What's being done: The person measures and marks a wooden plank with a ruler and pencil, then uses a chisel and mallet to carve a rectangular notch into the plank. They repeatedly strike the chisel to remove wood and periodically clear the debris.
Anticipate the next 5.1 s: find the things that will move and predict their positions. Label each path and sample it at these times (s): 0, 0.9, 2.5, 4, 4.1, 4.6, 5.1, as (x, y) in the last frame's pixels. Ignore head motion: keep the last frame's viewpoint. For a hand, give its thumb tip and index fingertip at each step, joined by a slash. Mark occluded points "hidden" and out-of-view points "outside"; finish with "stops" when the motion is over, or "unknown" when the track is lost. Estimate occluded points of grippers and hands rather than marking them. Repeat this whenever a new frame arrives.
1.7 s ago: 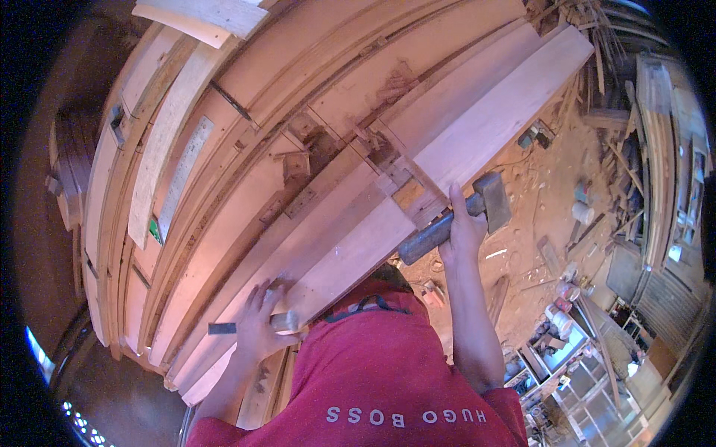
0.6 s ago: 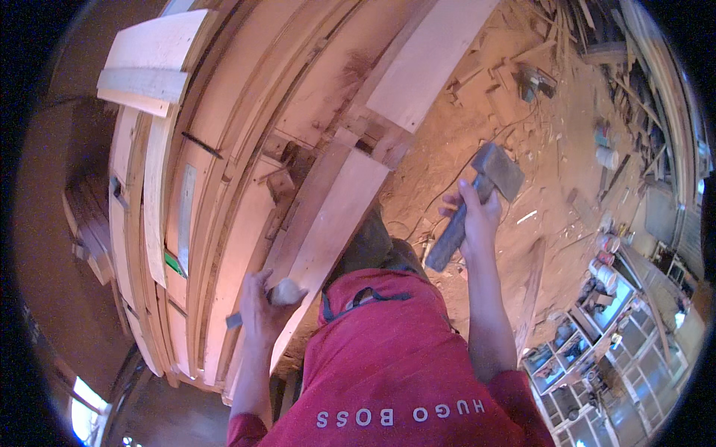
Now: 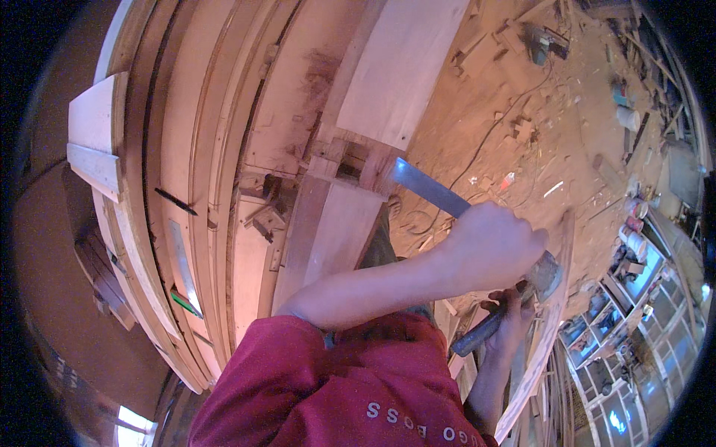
wooden-handled chisel: (475, 221) (471, 205) (496, 237) hidden hidden (275, 117) (274, 133)
short-handled steel hatchet: (515, 304) (552, 328) (529, 328) (457, 416) (438, 391) hidden outside
left hand: (520, 257)/(520, 243) (514, 240)/(506, 228) (530, 261)/(522, 215) (340, 131)/(309, 96) (353, 114)/(322, 77) (372, 120)/(344, 82) (377, 148)/(352, 113)
right hand: (512, 285)/(517, 283) (540, 311)/(538, 313) (520, 317)/(528, 315) outside/(393, 444) (433, 399)/(476, 362) outside outside

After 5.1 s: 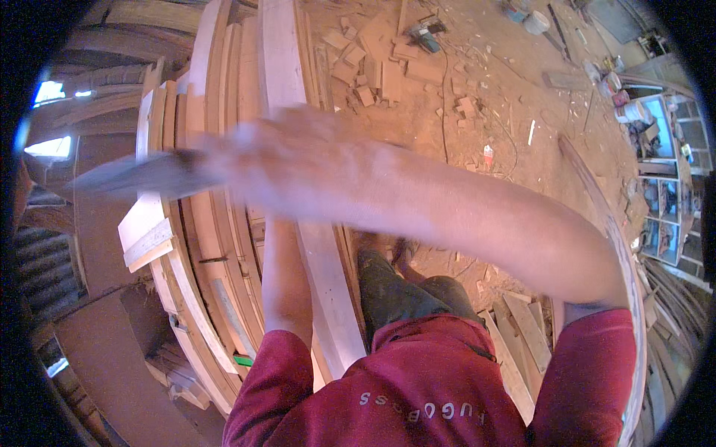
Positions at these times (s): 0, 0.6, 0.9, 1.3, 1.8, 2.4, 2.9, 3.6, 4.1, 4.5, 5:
wooden-handled chisel: (234, 169) (236, 174) (237, 172) (238, 170) (239, 167) (227, 175) (268, 189) (264, 182) (252, 184) (249, 189) (245, 194)
short-handled steel hatchet: (207, 171) (233, 140) (134, 153) (252, 158) (343, 97) (424, 102) (335, 82) (286, 108) (250, 107) (272, 173) (189, 110)
left hand: (280, 153)/(262, 146) (284, 142)/(266, 137) (289, 165)/(271, 159) (284, 136)/(268, 131) (236, 157)/(227, 154) (249, 158)/(222, 155) (291, 175)/(275, 174) (277, 174)/(265, 170) (273, 176)/(257, 165) (283, 176)/(259, 164) (269, 184)/(246, 173)
right hand: (209, 186)/(211, 168) (278, 157)/(283, 138) (217, 195)/(211, 166) (272, 161)/(271, 138) (358, 126)/(367, 104) (404, 122)/(421, 110) (324, 108)/(327, 81) (297, 131)/(305, 107) (256, 131)/(273, 105) (271, 185)/(271, 152) (205, 127)/(219, 98)

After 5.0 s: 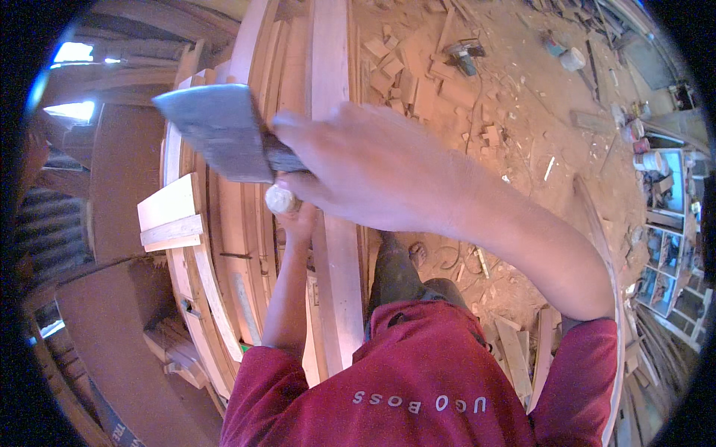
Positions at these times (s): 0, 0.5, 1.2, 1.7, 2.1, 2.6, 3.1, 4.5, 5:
wooden-handled chisel: (285, 200) (271, 203) (417, 191) (410, 182) (411, 186) (406, 183) (400, 174) stops
short-handled steel hatchet: (274, 151) (342, 174) (504, 219) (506, 214) (518, 213) (515, 214) (480, 212) (490, 224) (476, 211)
left hand: (310, 195)/(289, 180) (282, 198)/(267, 190) (454, 197)/(447, 191) (445, 183)/(436, 182) (441, 183)/(434, 182) (438, 177)/(432, 176) (431, 177)/(423, 169) (430, 181)/(421, 171) (427, 181)/(418, 172)
right hand: (292, 175)/(305, 144) (346, 195)/(356, 173) (492, 217)/(498, 222) (494, 214)/(499, 220) (503, 208)/(506, 216) (513, 203)/(512, 213) (483, 206)/(485, 216) (481, 212)/(486, 216) (465, 205)/(469, 209)

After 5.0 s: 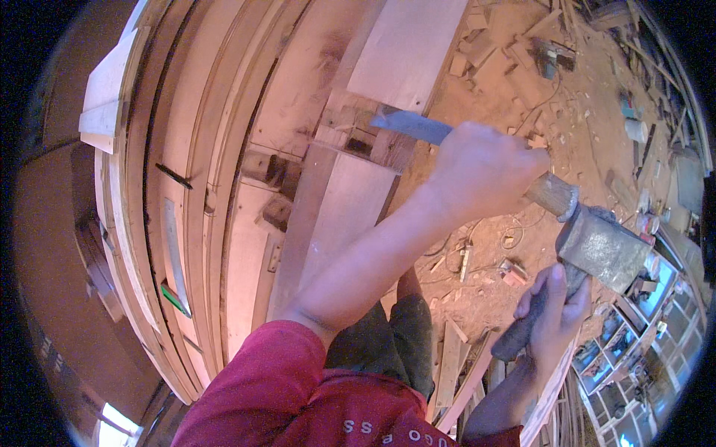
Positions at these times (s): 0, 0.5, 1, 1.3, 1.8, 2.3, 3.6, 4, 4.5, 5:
wooden-handled chisel: (479, 151) (476, 151) (461, 139) (453, 133) (455, 137) (483, 179) (482, 211) (458, 195) (485, 191) (490, 190)
short-handled steel hatchet: (571, 282) (559, 277) (559, 273) (556, 270) (562, 267) (564, 303) (572, 320) (545, 296) (565, 320) (561, 320)
left hand: (521, 191)/(517, 172) (515, 185)/(512, 166) (504, 174)/(502, 154) (502, 169)/(497, 149) (503, 167)/(499, 152) (523, 208)/(521, 199) (521, 238)/(518, 228) (500, 228)/(497, 213) (525, 225)/(522, 214) (525, 228)/(528, 210)
right hand: (564, 266)/(559, 270) (568, 261)/(558, 267) (560, 254)/(551, 262) (548, 258)/(541, 265) (554, 249)/(548, 254) (567, 288)/(562, 290) (577, 312)/(571, 308) (534, 295)/(532, 298) (567, 310)/(560, 310) (565, 311)/(557, 313)

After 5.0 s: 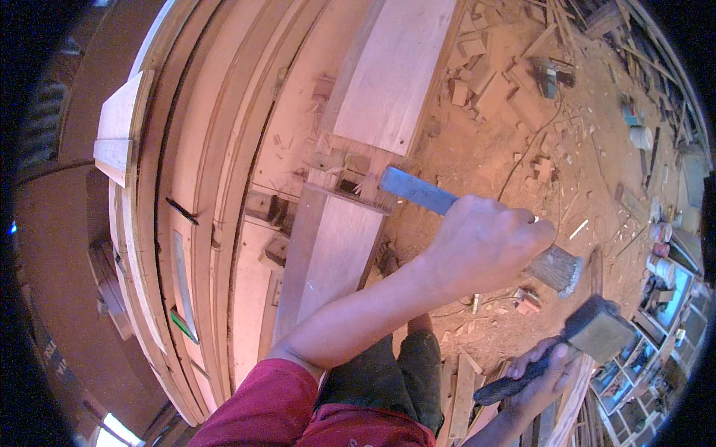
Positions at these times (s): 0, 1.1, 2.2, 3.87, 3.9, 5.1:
wooden-handled chisel: (481, 223) (480, 216) (476, 193) (472, 243) (471, 242) (449, 219)
short-handled steel hatchet: (563, 351) (575, 346) (564, 312) (574, 357) (574, 356) (555, 316)
left hand: (519, 259)/(521, 241) (516, 259)/(518, 235) (518, 232)/(516, 214) (507, 275)/(510, 256) (507, 275)/(510, 256) (493, 253)/(492, 231)
right hand: (566, 342)/(559, 344) (571, 335)/(568, 339) (556, 308)/(553, 316) (577, 354)/(573, 342) (573, 353)/(569, 342) (541, 313)/(545, 305)

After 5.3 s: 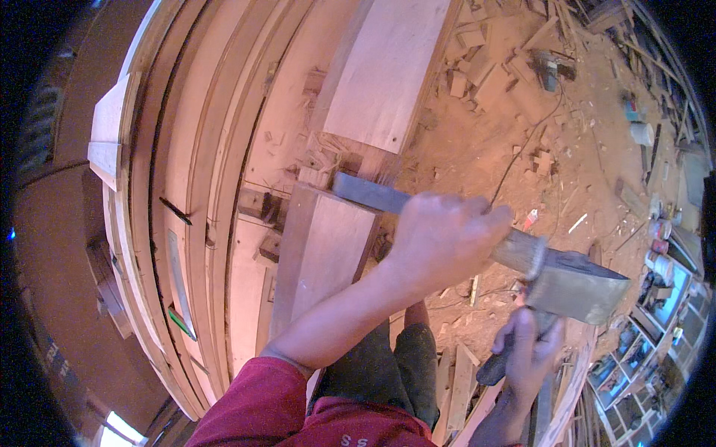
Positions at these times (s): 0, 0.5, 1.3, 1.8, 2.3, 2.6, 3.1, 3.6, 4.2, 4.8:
wooden-handled chisel: (442, 219) (428, 211) (434, 213) (421, 202) (339, 199) (331, 209) (344, 219) (315, 313) (250, 277) (252, 282)
short-handled steel hatchet: (548, 315) (558, 303) (552, 306) (539, 304) (533, 326) (524, 344) (516, 348) (518, 355) (524, 248) (326, 52)
left hand: (482, 248)/(486, 226) (469, 239)/(469, 221) (477, 229)/(467, 225) (462, 221)/(456, 211) (379, 196)/(361, 169) (364, 206)/(341, 183) (379, 224)/(361, 198) (334, 327)/(316, 303) (251, 277)/(234, 253) (247, 291)/(218, 285)
right hand: (535, 310)/(541, 301) (542, 293)/(540, 298) (540, 298)/(540, 300) (522, 296)/(524, 304) (519, 320)/(521, 325) (512, 335)/(513, 343) (506, 340)/(506, 346) (502, 353)/(506, 356) (491, 259)/(508, 256) (346, 63)/(328, 41)

